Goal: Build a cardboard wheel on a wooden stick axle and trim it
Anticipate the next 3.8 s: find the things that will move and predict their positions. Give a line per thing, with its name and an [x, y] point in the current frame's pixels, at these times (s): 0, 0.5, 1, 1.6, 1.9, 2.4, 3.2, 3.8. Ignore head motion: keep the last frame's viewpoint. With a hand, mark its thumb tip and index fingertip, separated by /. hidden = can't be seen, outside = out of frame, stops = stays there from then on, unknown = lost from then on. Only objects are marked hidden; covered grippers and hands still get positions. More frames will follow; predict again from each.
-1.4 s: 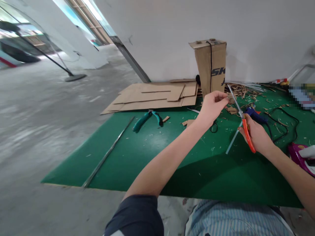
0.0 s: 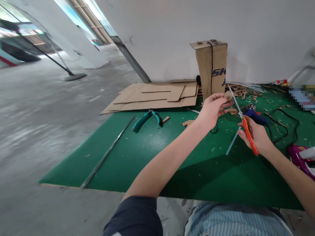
left hand: [228, 98]/[225, 97] [231, 100]/[230, 100] [230, 100]/[229, 99] [229, 99]/[229, 98] [229, 99]/[229, 98] [231, 100]/[231, 98] [230, 100]/[230, 98] [226, 101]/[222, 96]

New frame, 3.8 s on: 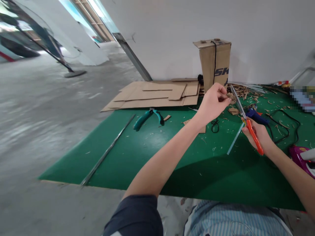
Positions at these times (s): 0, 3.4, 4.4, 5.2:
small round cardboard wheel: [231, 98] [226, 98] [225, 115] [218, 120]
scissors with red and yellow handles: [248, 121] hidden [229, 109] [229, 109]
thin wooden stick: hidden hidden [233, 118] [228, 122]
left hand: [229, 100]/[225, 95] [226, 95]/[221, 96] [236, 121]/[228, 108] [230, 124]/[221, 107]

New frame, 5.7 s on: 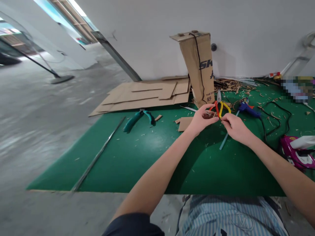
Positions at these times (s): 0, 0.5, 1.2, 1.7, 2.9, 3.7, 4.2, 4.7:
small round cardboard wheel: [208, 115] [207, 115] [210, 117] [209, 124] [210, 129] [204, 122] [206, 124] [183, 113]
thin wooden stick: [218, 117] [219, 119] [216, 123] [217, 126] [217, 129] [213, 123] [213, 127] [219, 117]
left hand: [219, 120]/[215, 107] [217, 121]/[216, 109] [220, 116]/[217, 113] [210, 106]/[213, 121] [215, 109]/[211, 127] [206, 108]/[205, 118] [206, 105]/[207, 124] [181, 95]/[187, 112]
right hand: [222, 122]/[220, 124] [222, 123]/[221, 125] [219, 122]/[219, 119] [221, 127]/[216, 129] [222, 129]/[218, 134] [220, 125]/[216, 126] [219, 127]/[216, 133] [226, 120]/[220, 120]

